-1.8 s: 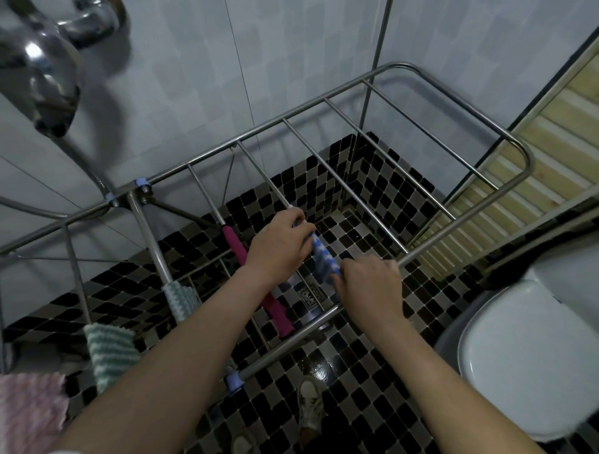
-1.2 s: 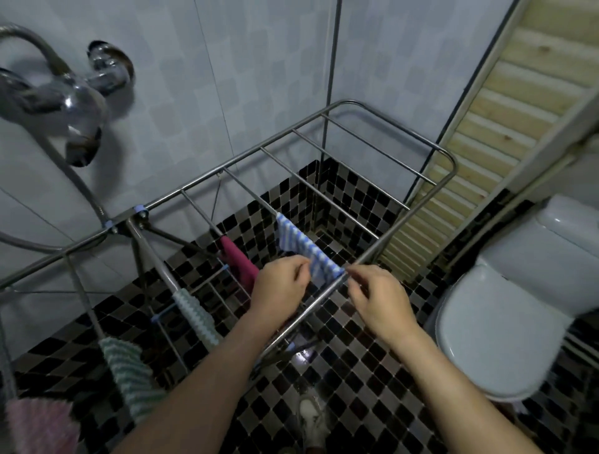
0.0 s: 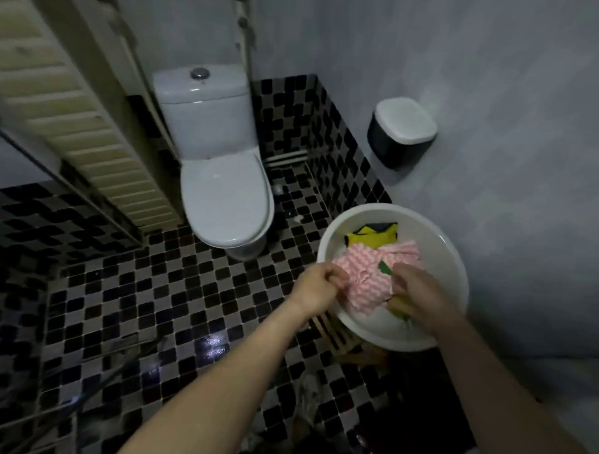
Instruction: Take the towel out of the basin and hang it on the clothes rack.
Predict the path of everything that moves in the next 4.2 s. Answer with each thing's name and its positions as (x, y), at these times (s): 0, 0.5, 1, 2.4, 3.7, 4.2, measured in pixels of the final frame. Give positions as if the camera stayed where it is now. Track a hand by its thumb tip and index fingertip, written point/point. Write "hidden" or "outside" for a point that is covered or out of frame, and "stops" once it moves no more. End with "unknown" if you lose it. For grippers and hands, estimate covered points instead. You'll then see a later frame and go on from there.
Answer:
pink zigzag towel: (358, 276) (367, 262) (376, 261) (205, 286) outside outside
pink zigzag towel: (398, 256) (407, 259) (412, 252) (257, 284) outside outside
left hand: (334, 285)/(350, 284) (368, 272)/(364, 274) (374, 243)/(383, 243) (201, 215)/(224, 202) outside outside
right hand: (390, 266)/(387, 271) (407, 282)/(413, 267) (430, 250)/(422, 259) (203, 242)/(197, 224) outside outside

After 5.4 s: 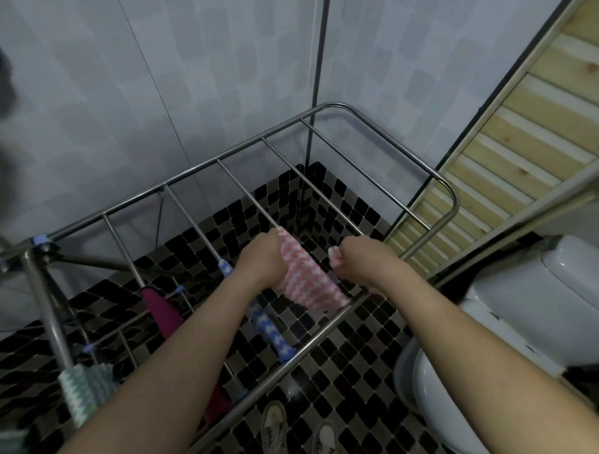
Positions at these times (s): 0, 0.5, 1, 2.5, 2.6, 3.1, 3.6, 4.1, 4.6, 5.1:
pink zigzag towel: (307, 276) (304, 274) (313, 283) (324, 282) (324, 282) (324, 282) (324, 282) (324, 282) (324, 282) (315, 269)
pink zigzag towel: (335, 256) (334, 269) (345, 277) (360, 272) (377, 277) (378, 242) (349, 233) (344, 239) (349, 232) (344, 227)
left hand: (280, 257)/(278, 235) (280, 255)/(275, 249) (296, 254)/(301, 249) (376, 263)/(362, 264) (375, 257)/(365, 261) (355, 221)/(351, 225) (327, 206)/(323, 215) (327, 194)/(325, 203) (335, 209)/(329, 199) (285, 228)/(279, 233)
right hand: (335, 264)/(347, 270) (332, 287)/(345, 282) (336, 299)/(348, 292) (411, 210)/(392, 236) (424, 197)/(413, 231) (399, 178)/(407, 204) (362, 189)/(361, 186) (369, 247)/(385, 247) (361, 236)/(372, 244) (328, 246)/(330, 249)

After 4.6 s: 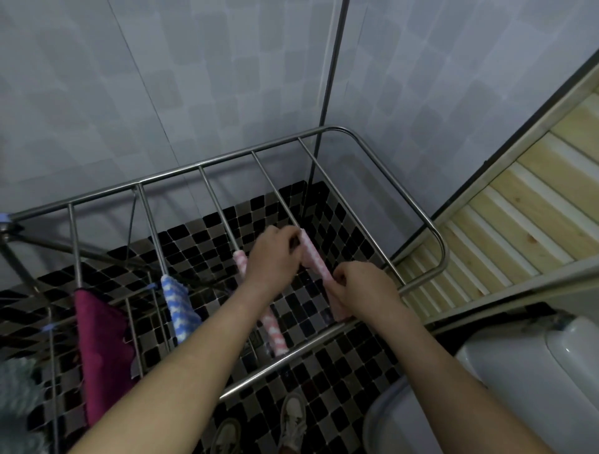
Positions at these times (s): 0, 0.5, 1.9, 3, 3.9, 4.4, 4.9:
pink zigzag towel: (270, 323) (262, 304) (262, 282) stops
left hand: (302, 242)/(300, 228) (242, 253)/(235, 256) (302, 367)/(308, 380) outside outside unknown
right hand: (324, 277)/(335, 287) (280, 282)/(285, 285) (330, 389)/(323, 373) unknown

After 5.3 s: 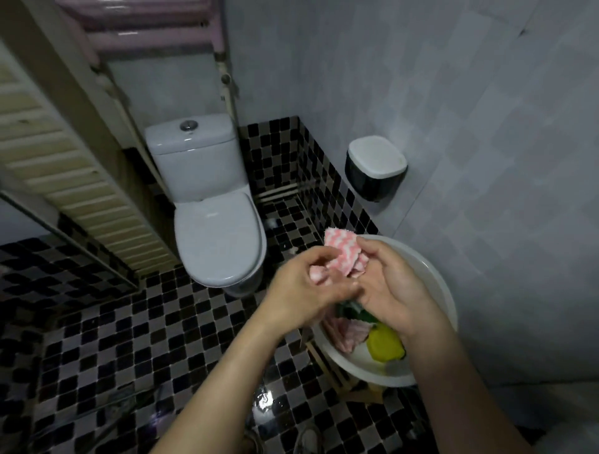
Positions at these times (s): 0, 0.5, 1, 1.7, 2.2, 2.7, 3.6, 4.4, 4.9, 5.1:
pink zigzag towel: (319, 274) (240, 291) (142, 264) outside outside outside outside outside outside outside
pink zigzag towel: (344, 251) (288, 251) (217, 254) (25, 264) (1, 215) outside outside outside outside outside
left hand: (358, 282)/(344, 258) (240, 247)/(255, 258) (127, 256)/(123, 230) outside outside outside outside outside outside outside
right hand: (353, 239)/(326, 244) (308, 230)/(302, 237) (166, 222)/(170, 221) outside outside outside outside outside outside outside

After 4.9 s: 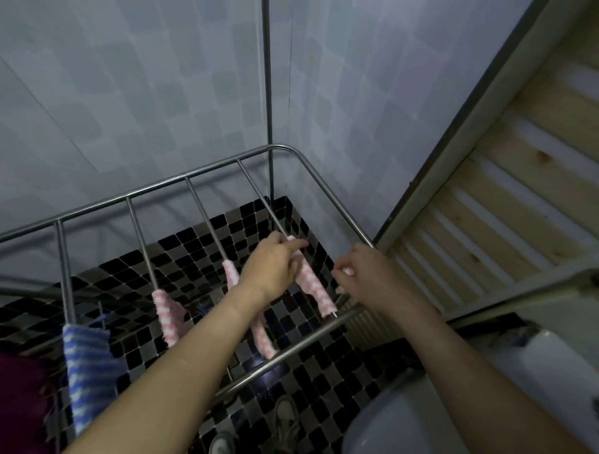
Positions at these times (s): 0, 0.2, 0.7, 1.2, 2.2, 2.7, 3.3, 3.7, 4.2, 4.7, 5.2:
pink zigzag towel: (311, 279) (310, 286) (307, 281) (307, 279) (316, 296) stops
pink zigzag towel: (347, 273) (332, 286) (336, 293) (324, 281) (291, 248) (226, 235) (226, 237) (217, 222) (212, 224) (211, 221) (214, 231)
left hand: (295, 258)/(306, 240) (293, 242)/(297, 233) (276, 233)/(281, 239) (286, 232)/(290, 230) (299, 224)/(301, 224) (185, 233)/(180, 222) (171, 214)/(172, 211) (167, 197)/(166, 195) (215, 229)/(207, 213) (221, 232)/(204, 200) (208, 204)/(199, 185)
right hand: (333, 270)/(333, 272) (325, 302)/(334, 307) (330, 307)/(341, 308) (324, 311)/(335, 313) (301, 249)/(297, 231) (257, 222)/(262, 218) (240, 188)/(242, 189) (237, 173)/(239, 181) (214, 224)/(213, 235) (218, 227)/(213, 236) (211, 236)/(215, 248)

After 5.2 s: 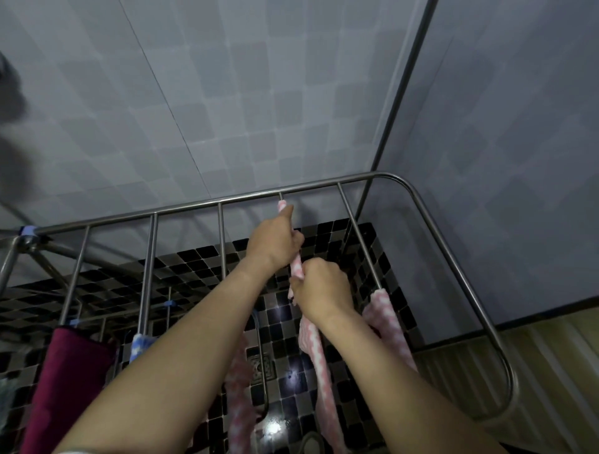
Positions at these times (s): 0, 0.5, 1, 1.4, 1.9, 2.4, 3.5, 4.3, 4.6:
left hand: (296, 229)/(291, 204) (298, 236)/(290, 208) (276, 261)/(291, 250) (263, 324)/(284, 331) outside unknown
right hand: (293, 270)/(294, 284) (301, 280)/(301, 291) (316, 274)/(312, 265) (362, 347)/(337, 350) unknown

